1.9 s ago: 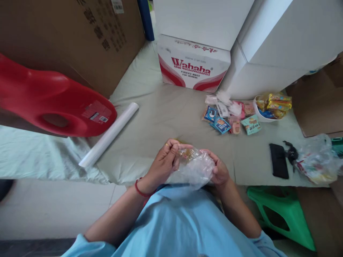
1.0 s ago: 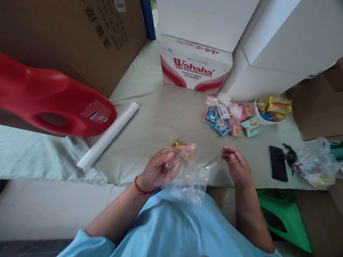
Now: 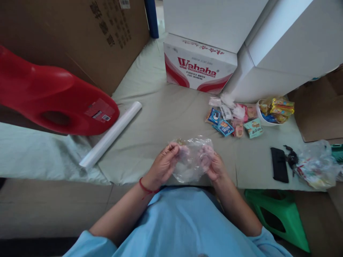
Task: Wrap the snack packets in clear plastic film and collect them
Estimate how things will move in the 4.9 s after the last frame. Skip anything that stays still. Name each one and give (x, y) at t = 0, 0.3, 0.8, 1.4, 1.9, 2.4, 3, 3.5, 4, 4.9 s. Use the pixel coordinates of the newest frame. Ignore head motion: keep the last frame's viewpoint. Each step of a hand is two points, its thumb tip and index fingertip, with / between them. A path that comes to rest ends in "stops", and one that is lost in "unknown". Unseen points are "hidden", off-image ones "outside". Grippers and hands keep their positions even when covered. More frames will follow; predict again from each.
clear plastic film sheet: (191, 160) (190, 153) (191, 121) (183, 129) (189, 123) (189, 128) (182, 157) (177, 152) (175, 144) (183, 148)
yellow snack packet: (186, 150) (186, 150) (186, 150) (186, 150) (186, 150) (182, 157) (199, 133) (199, 140) (198, 140) hidden
left hand: (181, 148)/(180, 150) (171, 135)/(172, 141) (162, 107)/(167, 109) (155, 126)/(164, 124) (179, 121)/(180, 113) (182, 135)/(185, 125) (170, 149)/(174, 141) (187, 126)/(186, 126) (163, 104)/(165, 99) (166, 146)/(168, 133)
right hand: (205, 149)/(205, 148) (209, 146)/(210, 146) (222, 115)/(223, 116) (203, 143)/(197, 146) (207, 156)/(202, 151) (186, 163)/(184, 155) (199, 137)/(198, 135) (202, 144)/(199, 140) (200, 146)/(199, 141) unknown

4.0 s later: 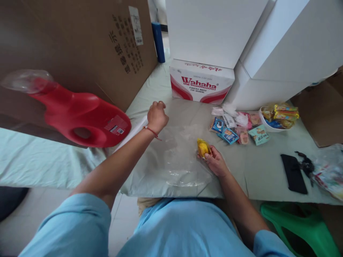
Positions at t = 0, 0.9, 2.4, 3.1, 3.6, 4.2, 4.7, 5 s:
clear plastic film sheet: (181, 153) (189, 157) (190, 155) (188, 142) (184, 141) (187, 144) (180, 151) (182, 152)
yellow snack packet: (203, 148) hidden (190, 151) (190, 151) (184, 149) (188, 151) stops
left hand: (169, 116)/(171, 112) (173, 155)/(174, 143) (168, 188)/(172, 180) (166, 143)/(165, 146) (174, 158)/(184, 149) (189, 158)/(196, 152) (167, 157)/(174, 157) (170, 143)/(168, 143)

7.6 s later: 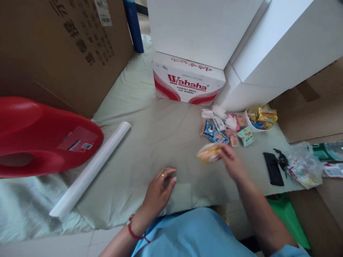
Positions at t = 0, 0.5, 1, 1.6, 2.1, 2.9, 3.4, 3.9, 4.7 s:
clear plastic film sheet: (210, 152) (231, 111) (236, 113) stops
yellow snack packet: (210, 152) (231, 111) (236, 113) stops
clear plastic film sheet: (231, 122) (231, 122) (230, 123) hidden hidden hidden hidden (226, 118) (191, 172)
crumpled white plastic wad: (219, 111) (219, 111) (219, 111) (209, 111) (222, 102) (220, 108) stops
left hand: (175, 178)/(176, 173) (132, 195)/(133, 191) (131, 196)/(134, 192) stops
right hand: (219, 148)/(215, 145) (237, 107)/(236, 111) (229, 126)/(227, 120) (208, 111)/(214, 105) (222, 103)/(221, 100) (245, 138)/(242, 137) (242, 127)/(240, 127) (229, 122)/(229, 123) (200, 179)/(195, 180)

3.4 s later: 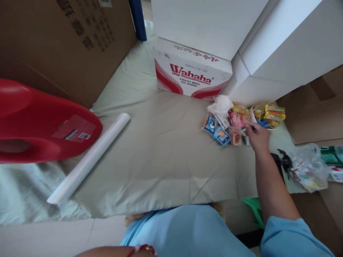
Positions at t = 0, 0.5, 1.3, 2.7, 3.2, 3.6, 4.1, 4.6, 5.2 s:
clear plastic film sheet: hidden (228, 114) (188, 167) (199, 172) (190, 180) (189, 172) (193, 164) stops
right hand: (245, 125)/(243, 125) (232, 119)/(231, 120) (198, 176)/(192, 176) (211, 169)/(209, 168) (204, 180)/(205, 171) (199, 172)/(196, 172) (224, 161)/(224, 160) (218, 165)/(215, 163) (212, 169)/(210, 158)

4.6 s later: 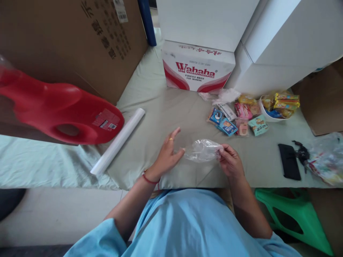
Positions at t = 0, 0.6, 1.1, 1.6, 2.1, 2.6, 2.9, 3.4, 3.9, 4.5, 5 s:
clear plastic film sheet: (203, 151) (200, 151) (193, 149) (187, 148) (195, 151) (188, 125) (184, 128) stops
crumpled white plastic wad: (229, 95) (229, 95) (229, 95) (229, 95) (229, 95) (229, 95) (229, 95) (229, 95) (229, 95) (229, 95) (222, 100)
left hand: (184, 150)/(182, 132) (187, 151)/(185, 149) (172, 137)/(165, 147) (169, 135)/(176, 144) (172, 146)/(169, 152) (171, 142)/(175, 139) (171, 138)/(169, 127) (168, 126)/(167, 119) stops
right hand: (221, 150)/(219, 149) (216, 153)/(216, 146) (211, 150)/(215, 144) (210, 166)/(211, 147) (215, 128)/(217, 127) (205, 100)/(203, 91) (194, 150)/(191, 138) (207, 157)/(202, 149) (207, 121)/(204, 115) (212, 126)/(210, 119) (220, 106)/(228, 98)

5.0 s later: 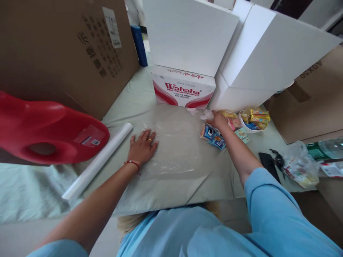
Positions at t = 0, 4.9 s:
crumpled white plastic wad: (207, 115) (200, 112)
right hand: (207, 120)/(213, 113) (214, 170)/(215, 165)

